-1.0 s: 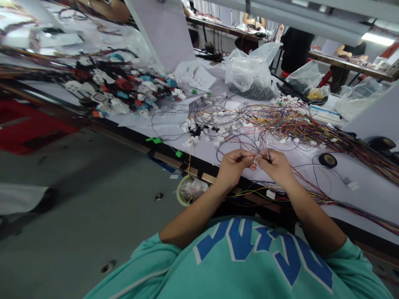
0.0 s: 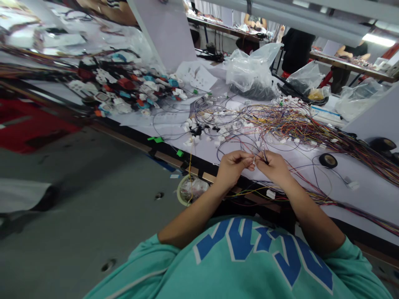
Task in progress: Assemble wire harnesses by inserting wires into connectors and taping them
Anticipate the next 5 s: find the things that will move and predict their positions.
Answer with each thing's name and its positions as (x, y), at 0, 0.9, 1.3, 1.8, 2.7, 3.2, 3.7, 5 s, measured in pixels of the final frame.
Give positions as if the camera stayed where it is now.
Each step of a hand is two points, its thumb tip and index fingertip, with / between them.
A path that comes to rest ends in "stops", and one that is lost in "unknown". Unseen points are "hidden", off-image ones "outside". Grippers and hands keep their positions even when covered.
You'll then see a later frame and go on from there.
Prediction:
left hand: (257, 160)/(253, 159) (253, 159)/(250, 159) (252, 152)/(248, 154) (251, 154)/(249, 154) (254, 156)/(250, 156) (255, 158)/(251, 158) (257, 159)/(254, 158) (256, 164)/(253, 160)
right hand: (256, 162)/(260, 166) (257, 152)/(256, 160) (257, 159)/(256, 162) (258, 159)/(261, 166) (256, 161)/(260, 166) (257, 155)/(258, 163) (258, 158)/(257, 162) (260, 162)/(262, 167)

